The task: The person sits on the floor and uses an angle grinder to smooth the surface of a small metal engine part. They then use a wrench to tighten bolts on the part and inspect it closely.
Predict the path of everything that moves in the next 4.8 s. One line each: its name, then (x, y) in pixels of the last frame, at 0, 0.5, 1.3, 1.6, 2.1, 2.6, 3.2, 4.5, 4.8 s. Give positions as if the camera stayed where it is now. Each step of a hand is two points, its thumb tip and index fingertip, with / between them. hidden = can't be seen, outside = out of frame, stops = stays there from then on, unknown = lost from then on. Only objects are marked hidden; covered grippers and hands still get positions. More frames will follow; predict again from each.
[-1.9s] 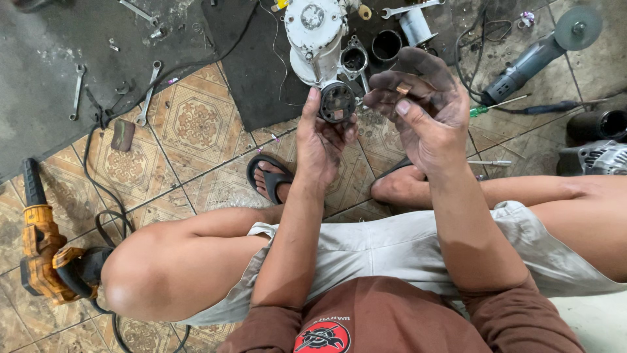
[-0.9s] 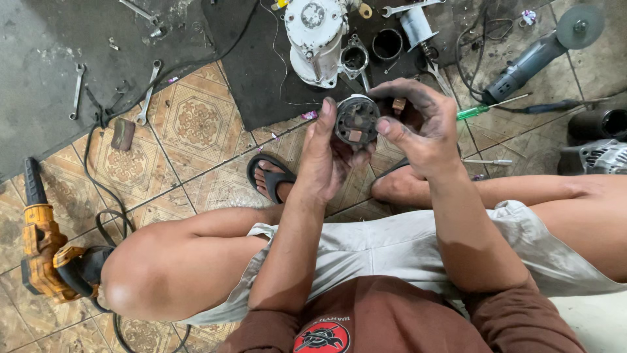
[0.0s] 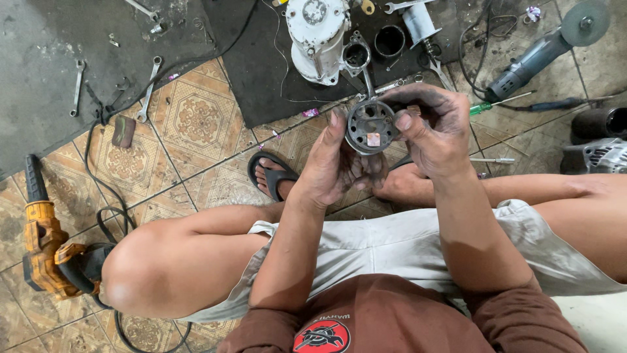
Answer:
round black solenoid cap: (370, 126) (371, 127) (355, 139) (357, 136) (348, 126) (352, 127) (351, 136) (373, 149) (368, 139)
small copper contact bolt: (413, 110) (415, 112) (403, 117) (399, 118) (391, 120) (390, 124) (423, 106) hidden hidden
left hand: (327, 113)/(377, 133) (326, 109)/(381, 149) (328, 108)/(375, 131) (326, 107)/(370, 128) (323, 104)/(352, 128) (329, 105)/(357, 129) (316, 105)/(364, 131) (344, 139)/(350, 136) (335, 118)/(360, 141)
right hand: (401, 120)/(392, 97) (402, 119)/(393, 102) (400, 123)/(390, 106) (410, 106)/(399, 95) (367, 140)/(349, 120) (371, 141)/(357, 125) (405, 119)/(404, 98) (358, 177)/(369, 115) (355, 171)/(364, 107)

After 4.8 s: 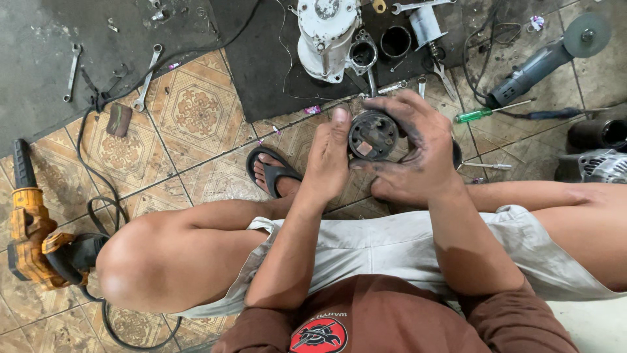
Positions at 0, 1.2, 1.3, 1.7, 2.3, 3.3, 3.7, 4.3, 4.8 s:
round black solenoid cap: (372, 136) (345, 122) (344, 122) (344, 123) (345, 123) (350, 129) stops
small copper contact bolt: hidden (394, 101) (394, 101) (395, 96) (399, 98) (400, 127) (400, 129) (403, 113) (405, 100)
left hand: (340, 114)/(364, 138) (314, 94)/(356, 130) (312, 94)/(356, 128) (313, 94)/(358, 123) (314, 94)/(352, 129) (321, 98)/(354, 128) stops
right hand: (359, 167)/(371, 103) (389, 115)/(396, 73) (387, 116)/(396, 72) (387, 113)/(398, 76) (389, 113)/(400, 75) (401, 135)/(412, 102) (400, 135)/(408, 107) (396, 125)/(400, 111) (397, 113)/(434, 97)

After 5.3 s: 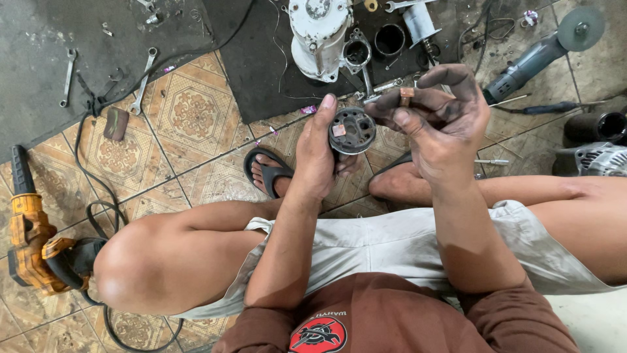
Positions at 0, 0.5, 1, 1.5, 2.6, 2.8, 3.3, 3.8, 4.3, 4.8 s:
round black solenoid cap: (352, 130) (352, 130) (357, 105) (337, 145) hidden hidden hidden (342, 132) stops
small copper contact bolt: (407, 95) (407, 94) (419, 87) (424, 90) (386, 82) (388, 73) (387, 65) (437, 87) (470, 137) (453, 132)
blue-gray angle grinder: (535, 60) (535, 60) (535, 60) (535, 60) (535, 60) (548, 51) (560, 31) outside (626, 40) (591, 49)
left hand: (324, 98)/(355, 132) (325, 97)/(356, 131) (347, 91)/(352, 118) (345, 139)/(332, 140) (382, 92)/(384, 85) (382, 83)/(384, 75) (381, 75)/(384, 70) (431, 95)/(439, 90) (464, 145)/(473, 144) (444, 133)/(449, 127)
right hand: (398, 110)/(424, 86) (397, 109)/(422, 83) (403, 100)/(424, 74) (414, 100)/(431, 83) (522, 38)/(567, 41) (500, 65)/(549, 72) (525, 33)/(525, 36) outside (538, 87)/(544, 76) (516, 86)/(523, 81)

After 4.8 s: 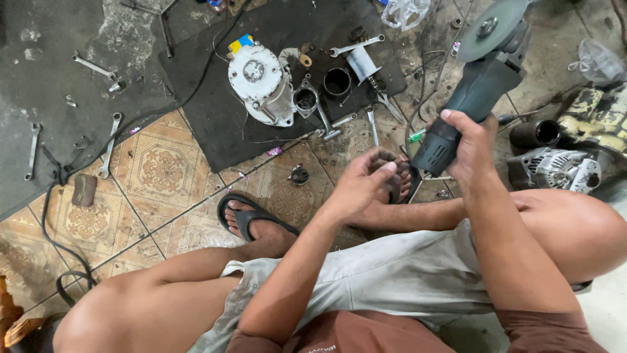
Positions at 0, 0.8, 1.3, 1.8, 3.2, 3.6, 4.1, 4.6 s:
small copper contact bolt: (399, 162) (338, 124) (345, 127) (349, 128) (347, 129) stops
blue-gray angle grinder: (473, 95) (396, 149) (392, 152) (390, 150) (387, 151) (386, 152) (390, 147) (394, 147)
left hand: (390, 164)/(395, 158) (333, 131)/(332, 124) (341, 135)/(340, 126) (347, 135)/(345, 127) (344, 136)/(342, 128) (343, 137)/(342, 128) (337, 134)/(338, 123) (336, 135)/(336, 124)
right hand: (445, 115)/(451, 109) (397, 161)/(397, 139) (395, 160)/(394, 141) (395, 159)/(395, 141) (392, 159)/(394, 141) (391, 159)/(393, 141) (396, 155)/(398, 138) (396, 165)/(406, 133)

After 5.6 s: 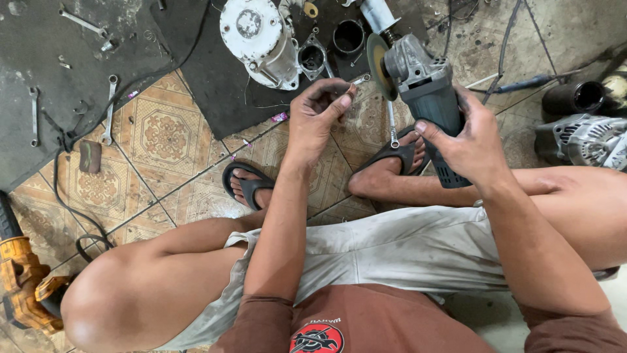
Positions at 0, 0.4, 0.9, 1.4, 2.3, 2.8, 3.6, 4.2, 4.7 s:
blue-gray angle grinder: (429, 102) (421, 104) (419, 107) (418, 107) (415, 109) (424, 102) (418, 105) (416, 106) (412, 108)
right hand: (419, 126)/(439, 90) (414, 131)/(437, 89) (409, 135)/(437, 91) (407, 136)/(438, 91) (403, 137)/(436, 92) (414, 127)/(441, 86) (407, 133)/(439, 86) (401, 136)/(433, 86) (399, 138)/(435, 87)

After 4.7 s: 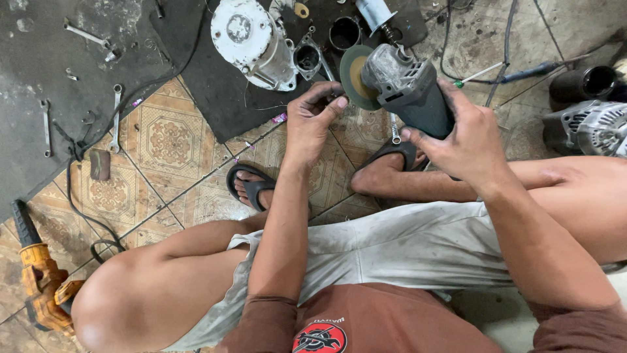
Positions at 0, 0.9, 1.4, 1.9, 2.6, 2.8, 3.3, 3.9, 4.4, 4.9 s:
small copper contact bolt: (345, 96) (343, 95) (343, 91) (340, 91) (335, 85) (332, 84) (333, 82) (336, 83) (335, 83) (342, 96)
blue-gray angle grinder: (414, 102) (414, 100) (425, 91) (418, 94) (421, 92) (423, 92) (424, 93) (426, 93) (424, 93) (415, 101)
left hand: (344, 101)/(343, 87) (343, 102)/(341, 88) (340, 99)/(340, 86) (337, 99)/(335, 85) (336, 97)/(334, 86) (335, 95)/(333, 86) (334, 93)/(334, 88) (333, 92)/(337, 85) (331, 91)/(338, 84) (336, 99)/(343, 92)
right hand: (402, 133)/(438, 79) (402, 132)/(437, 79) (414, 120)/(448, 75) (408, 127)/(443, 75) (410, 125)/(447, 74) (413, 123)/(448, 75) (415, 124)/(450, 76) (416, 125)/(450, 78) (415, 125)/(448, 78) (403, 132)/(438, 81)

